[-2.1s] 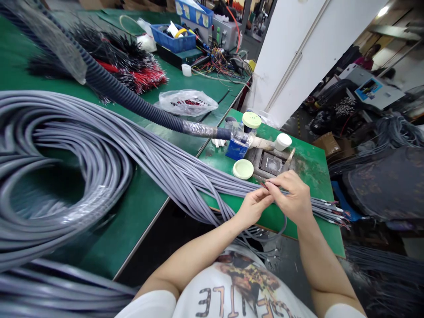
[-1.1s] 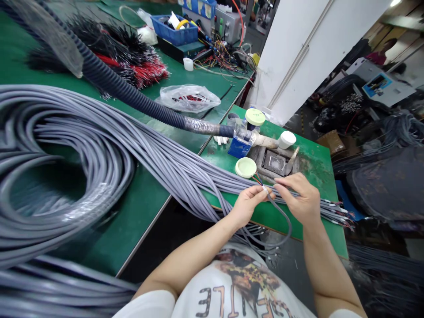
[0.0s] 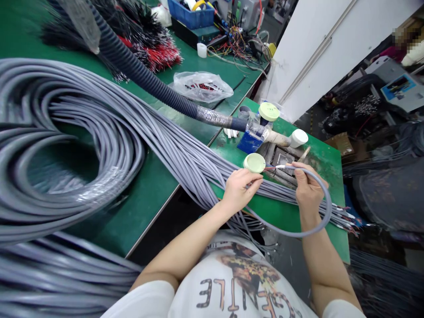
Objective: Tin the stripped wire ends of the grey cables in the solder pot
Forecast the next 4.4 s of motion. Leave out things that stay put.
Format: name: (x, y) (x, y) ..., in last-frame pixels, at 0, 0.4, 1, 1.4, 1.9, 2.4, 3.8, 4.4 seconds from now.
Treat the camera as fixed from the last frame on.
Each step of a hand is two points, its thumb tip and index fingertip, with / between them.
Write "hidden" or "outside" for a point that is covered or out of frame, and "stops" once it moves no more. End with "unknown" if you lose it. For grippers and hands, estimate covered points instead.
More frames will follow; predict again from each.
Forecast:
grey cable with stripped wire ends: (321, 226) (323, 229) (317, 226) (306, 215) (294, 205) (290, 203) (298, 187) (308, 255)
left hand: (263, 181)/(264, 179) (267, 175)/(266, 173) (257, 173)/(252, 173) (242, 165)/(240, 167) (242, 164)/(241, 166) (242, 164)/(241, 166) (243, 165)/(241, 167) (281, 193)/(282, 210)
right hand: (297, 169)/(292, 165) (294, 174)/(289, 168) (294, 171)/(289, 166) (284, 159)/(280, 156) (268, 151)/(266, 151) (262, 151)/(261, 151) (296, 149)/(295, 150) (288, 224)/(285, 219)

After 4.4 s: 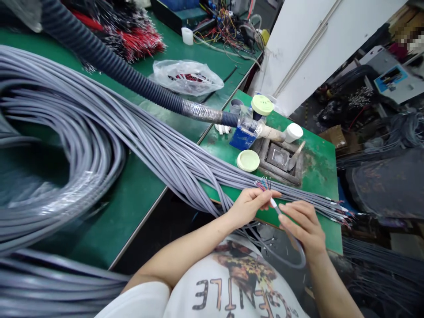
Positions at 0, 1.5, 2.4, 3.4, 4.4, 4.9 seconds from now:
grey cable with stripped wire ends: (302, 256) (298, 256) (297, 254) (296, 257) (305, 209) hidden
left hand: (275, 193)/(276, 209) (271, 197)/(268, 199) (271, 197)/(266, 199) (276, 203)/(273, 202) (290, 211)/(288, 208) (280, 208)/(277, 209)
right hand: (282, 223)/(279, 219) (278, 213)/(276, 222) (273, 205)/(275, 212) (282, 212)/(282, 226) (339, 222)/(322, 206) (279, 234)/(270, 232)

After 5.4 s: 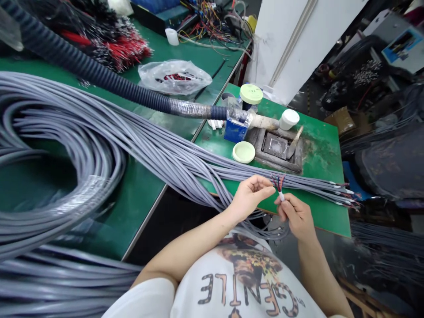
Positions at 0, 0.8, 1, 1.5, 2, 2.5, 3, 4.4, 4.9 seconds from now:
grey cable with stripped wire ends: (286, 231) (280, 231) (283, 230) (285, 211) (279, 196) (292, 190) (294, 189) (297, 223) (290, 223)
left hand: (277, 189)/(271, 187) (275, 183)/(267, 184) (274, 186)/(269, 187) (260, 179)/(259, 180) (253, 183)/(256, 182) (252, 185)/(255, 184) (252, 186)/(255, 186) (280, 179)/(279, 179) (286, 187)/(293, 189)
right hand: (282, 202)/(275, 205) (274, 200)/(270, 202) (276, 196)/(270, 194) (269, 173)/(271, 181) (251, 150)/(254, 156) (276, 142)/(279, 148) (283, 145)/(285, 149) (286, 187)/(281, 184) (287, 193)/(286, 174)

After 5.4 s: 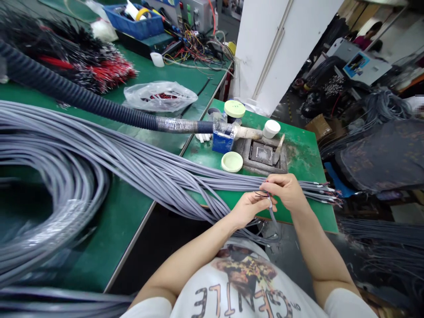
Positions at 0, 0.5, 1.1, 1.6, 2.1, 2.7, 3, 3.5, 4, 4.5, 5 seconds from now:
grey cable with stripped wire ends: (274, 222) (265, 218) (264, 220) (264, 216) (264, 216) (258, 225) (294, 222) (293, 183) (286, 176) (281, 177) (279, 178)
left hand: (272, 203)/(275, 204) (254, 193)/(258, 195) (258, 199)/(260, 205) (260, 200)/(261, 201) (259, 199)/(252, 203) (239, 189)/(246, 191) (238, 185)/(246, 185) (223, 182)/(227, 181) stops
right hand: (261, 185)/(264, 194) (266, 182)/(263, 183) (247, 183)/(249, 188) (266, 166)/(263, 178) (254, 186)/(258, 197) (256, 207)/(245, 201) (267, 182)/(261, 171) (266, 147)/(261, 148) (253, 143)/(251, 145) (247, 144)/(244, 146) (243, 145)/(240, 147)

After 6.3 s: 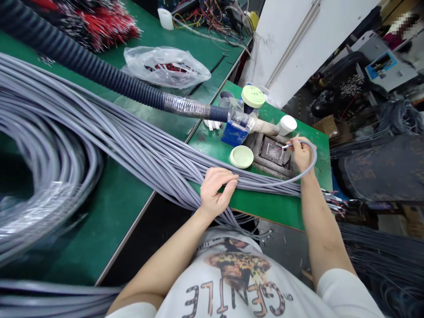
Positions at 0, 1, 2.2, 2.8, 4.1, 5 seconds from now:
grey cable with stripped wire ends: (306, 172) (298, 251) (281, 238) (282, 241) (298, 189) (300, 196)
left hand: (235, 181)/(238, 179) (273, 195)/(278, 192) (276, 195)/(270, 194) (271, 194)/(267, 194) (256, 188)/(260, 187) (255, 189)/(260, 188)
right hand: (295, 138)/(290, 141) (280, 214)/(280, 206) (269, 213)/(271, 201) (274, 197)/(272, 201) (281, 155)/(286, 157) (290, 157)/(292, 161)

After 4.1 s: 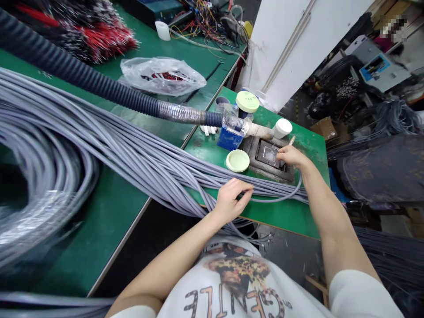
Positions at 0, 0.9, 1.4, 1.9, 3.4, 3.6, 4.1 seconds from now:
grey cable with stripped wire ends: (295, 192) (296, 199) (307, 218) (311, 223) (323, 274) (310, 275) (308, 267)
left hand: (251, 192)/(256, 191) (251, 192)/(255, 191) (251, 193)/(254, 193) (251, 195)/(255, 194) (255, 197)/(258, 195) (262, 202)/(265, 199) (266, 205)/(269, 201)
right hand: (277, 158)/(282, 160) (285, 160)/(288, 163) (300, 181)/(299, 168) (309, 186)/(308, 165) (355, 246)/(360, 221) (344, 255)/(346, 229) (330, 247)/(338, 228)

